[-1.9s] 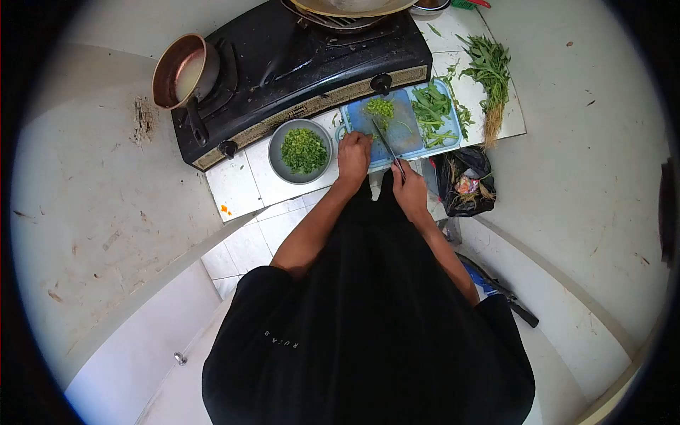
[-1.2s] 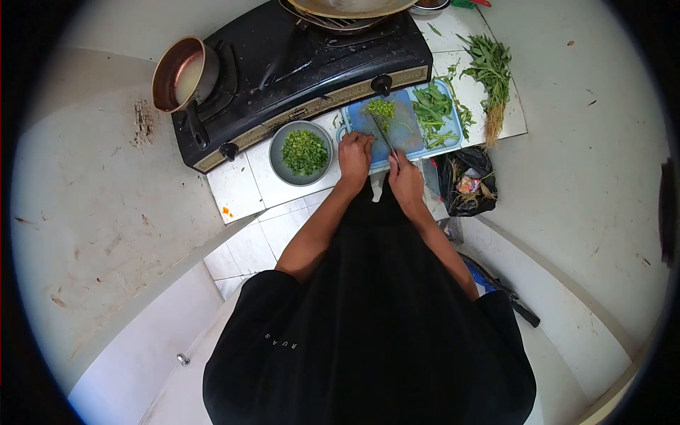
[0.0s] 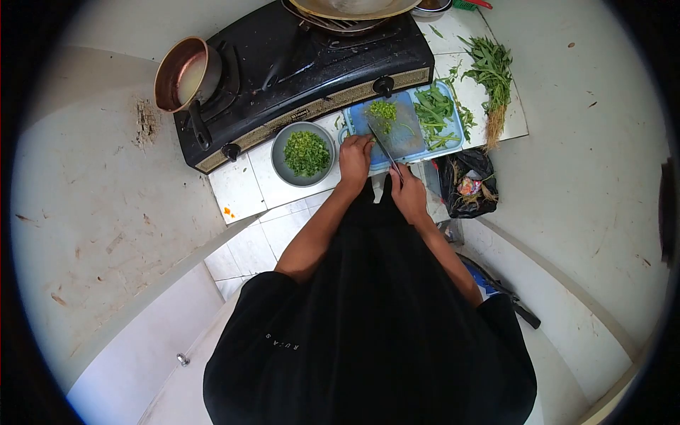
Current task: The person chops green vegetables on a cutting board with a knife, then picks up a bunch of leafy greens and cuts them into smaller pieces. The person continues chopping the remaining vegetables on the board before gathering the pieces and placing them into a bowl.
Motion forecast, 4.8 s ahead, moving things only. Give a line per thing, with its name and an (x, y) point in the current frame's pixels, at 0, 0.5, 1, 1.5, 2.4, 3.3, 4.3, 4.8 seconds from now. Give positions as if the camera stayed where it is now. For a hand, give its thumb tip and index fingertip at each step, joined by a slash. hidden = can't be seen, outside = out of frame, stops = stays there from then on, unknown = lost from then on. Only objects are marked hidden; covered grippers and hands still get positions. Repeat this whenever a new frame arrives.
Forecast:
kitchen knife: (387, 153) (387, 155) (386, 154) (382, 142) (386, 140) (385, 139) (386, 140) (384, 155)
right hand: (394, 168)/(396, 164) (392, 167)/(395, 165) (391, 168)/(393, 165) (387, 154)/(390, 153) (390, 152)/(394, 149) (389, 150)/(391, 148) (390, 152)/(394, 150) (390, 169)/(392, 165)

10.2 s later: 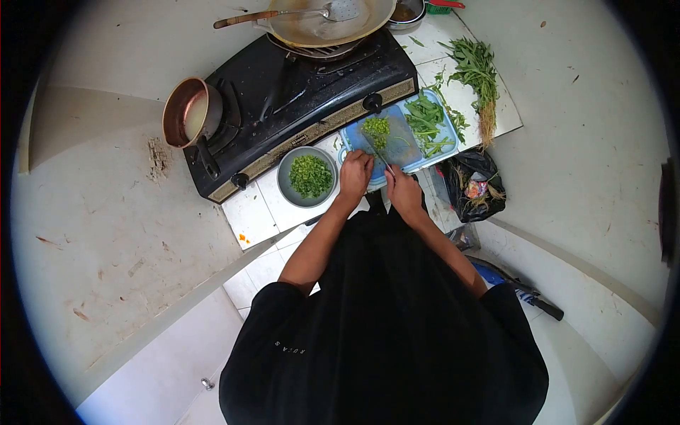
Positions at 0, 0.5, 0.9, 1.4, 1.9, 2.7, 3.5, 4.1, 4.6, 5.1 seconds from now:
right hand: (388, 171)/(393, 169) (395, 184)/(398, 181) (394, 175)/(398, 170) (385, 169)/(391, 169) (393, 185)/(396, 182) (387, 175)/(391, 172) (389, 176)/(393, 175) (392, 173)/(396, 172) (395, 177)/(398, 173) (386, 167)/(393, 167)

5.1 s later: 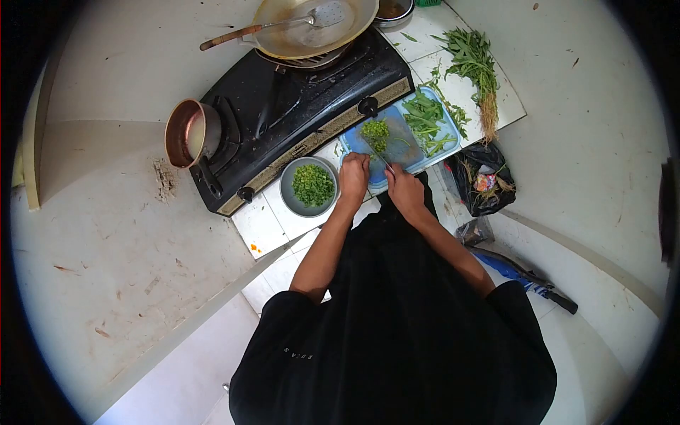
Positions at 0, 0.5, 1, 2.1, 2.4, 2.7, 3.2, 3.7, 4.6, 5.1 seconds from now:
kitchen knife: (385, 163) (387, 172) (384, 169) (382, 171) (383, 170) (386, 161) (455, 134) (475, 119) (473, 112) (472, 114)
left hand: (366, 158)/(365, 155) (366, 160)/(366, 157) (365, 158)/(366, 155) (364, 159)/(362, 156) (363, 160)/(361, 159) (365, 150)/(364, 147) (431, 143)/(430, 137) (433, 140)/(431, 137) (426, 129)/(426, 123) (438, 142)/(436, 137)
right hand: (387, 170)/(394, 170) (391, 180)/(396, 179) (389, 180)/(395, 179) (389, 182)/(393, 178) (389, 179)/(395, 177) (394, 172)/(398, 169) (459, 152)/(457, 150) (477, 136)/(475, 135) (475, 128)/(474, 127) (475, 130)/(474, 127)

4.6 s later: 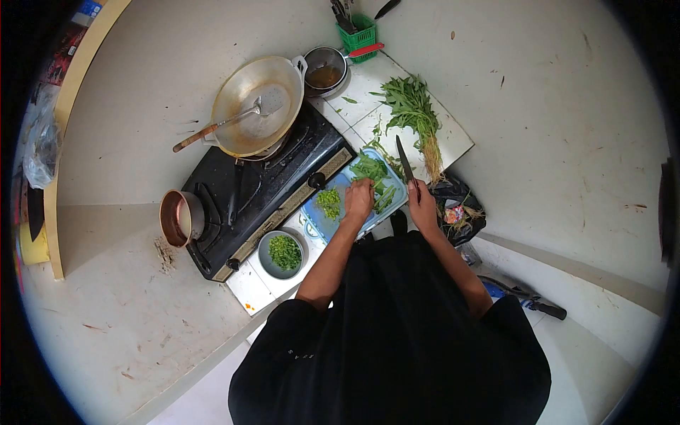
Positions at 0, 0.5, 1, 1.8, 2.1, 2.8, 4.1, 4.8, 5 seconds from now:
kitchen knife: (407, 167) (407, 168) (411, 170) (402, 172) (384, 196) (346, 203) (363, 209) (362, 215) (364, 216)
bunch of leafy green stalks: (379, 191) (387, 195) (381, 191) (361, 190) (343, 211) (318, 223) (335, 221) stops
left hand: (371, 188)/(372, 183) (385, 198)/(384, 193) (377, 189)/(380, 189) (357, 191)/(359, 186) (338, 215)/(339, 208) (312, 228)/(313, 223) (335, 224)/(331, 219) (338, 219)/(336, 214) (341, 219)/(337, 214)
right hand: (410, 182)/(411, 180) (411, 184)/(412, 179) (413, 184)/(414, 182) (407, 187)/(408, 184) (389, 203)/(391, 199) (355, 204)/(358, 196) (372, 215)/(378, 209) (370, 221)/(376, 217) (371, 222)/(376, 216)

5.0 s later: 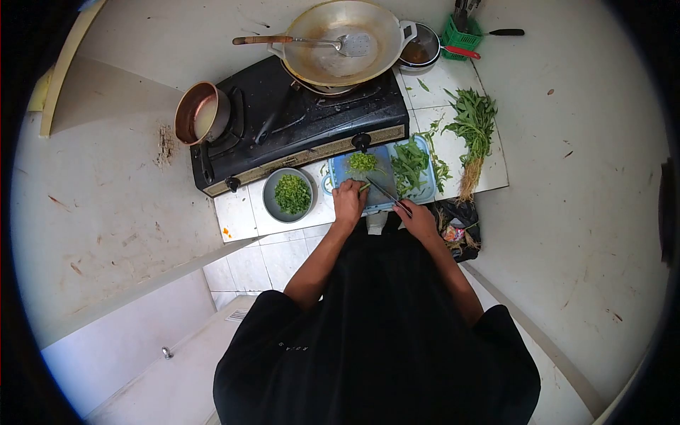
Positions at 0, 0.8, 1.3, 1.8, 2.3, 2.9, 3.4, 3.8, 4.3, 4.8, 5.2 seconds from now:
right hand: (395, 205)/(401, 203) (395, 213)/(399, 209) (393, 210)/(399, 210) (386, 199)/(392, 200) (384, 205)/(392, 206) (382, 199)/(388, 201) (384, 206)/(391, 207) stops

